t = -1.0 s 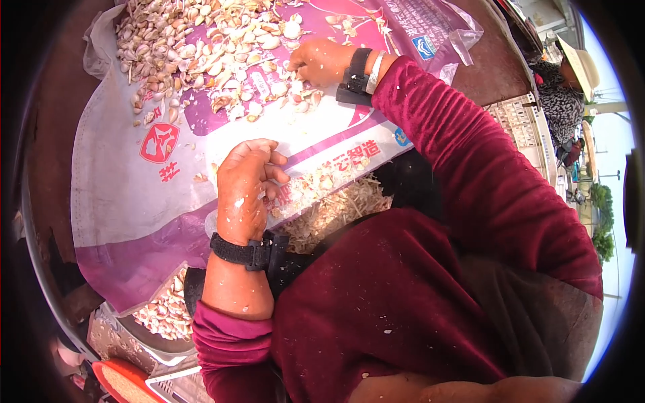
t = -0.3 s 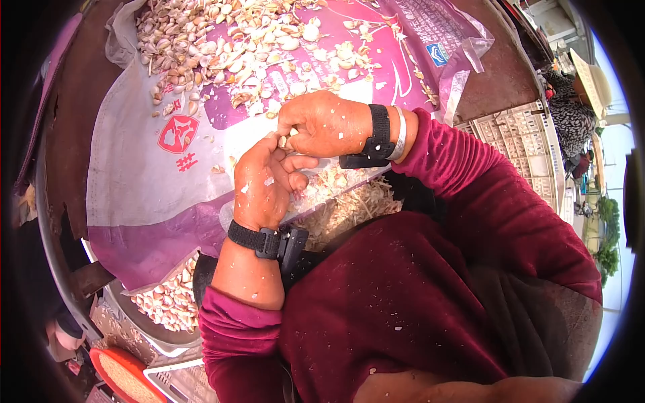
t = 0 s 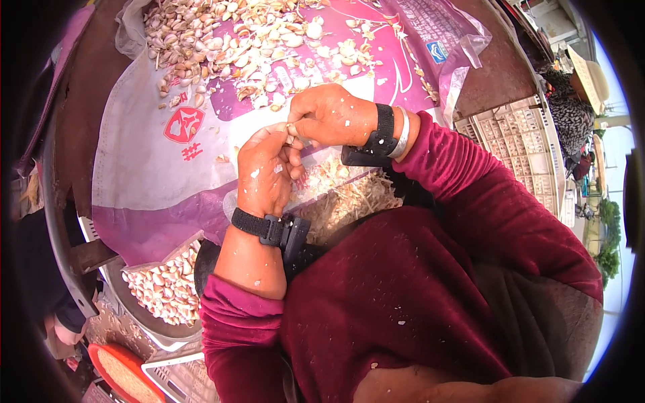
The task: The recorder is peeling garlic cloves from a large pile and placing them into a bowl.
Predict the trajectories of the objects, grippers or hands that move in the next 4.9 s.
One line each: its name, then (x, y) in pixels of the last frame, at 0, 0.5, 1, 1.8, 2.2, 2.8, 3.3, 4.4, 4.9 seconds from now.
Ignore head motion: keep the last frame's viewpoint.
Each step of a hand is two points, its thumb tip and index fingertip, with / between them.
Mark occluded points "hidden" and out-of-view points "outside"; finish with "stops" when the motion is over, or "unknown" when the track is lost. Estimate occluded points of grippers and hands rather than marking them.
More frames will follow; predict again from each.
garlic clove with brownish skin: (291, 130) (292, 134) (292, 123) (283, 147) (275, 157) (265, 154) (269, 157) (269, 148) (277, 154)
white garlic clove: hidden hidden hidden hidden (290, 43) (264, 141) (273, 143) (263, 136) (276, 143)
long pale garlic clove: hidden hidden hidden hidden hidden hidden (240, 58) (256, 154) (269, 157)
left hand: (279, 128)/(293, 128) (297, 134)/(301, 136) (286, 126)/(288, 127) (270, 124)/(291, 127) (272, 131)/(286, 132) (246, 125)/(268, 119) (262, 127)/(278, 126) (241, 127)/(264, 124) (264, 128)/(278, 130)
right hand: (297, 127)/(293, 125) (306, 130)/(303, 128) (296, 112)/(293, 118) (290, 127)/(285, 126) (295, 40)/(291, 41) (271, 92)/(263, 87) (245, 57)/(244, 53) (260, 75)/(252, 68) (280, 31)/(278, 30)

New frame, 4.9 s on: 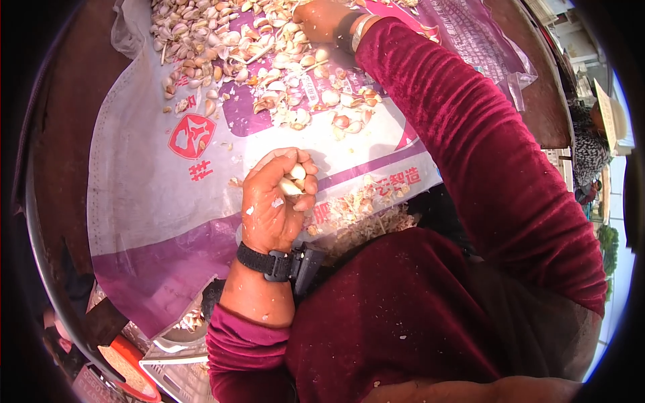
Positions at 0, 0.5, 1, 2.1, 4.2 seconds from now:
white garlic clove: (297, 171) (295, 170) (299, 177) (309, 186) (297, 173)
long pale garlic clove: (289, 187) (286, 188) (293, 190) (302, 199) (289, 184)
left hand: (285, 153)/(300, 156) (270, 145)/(298, 150) (281, 147)/(305, 155) (306, 162)/(315, 160) (285, 149)/(300, 148)
right hand: (306, 30)/(304, 29) (310, 101)/(298, 98) (333, 38)/(326, 35) (272, 83)/(251, 81) (331, 107)/(309, 89)

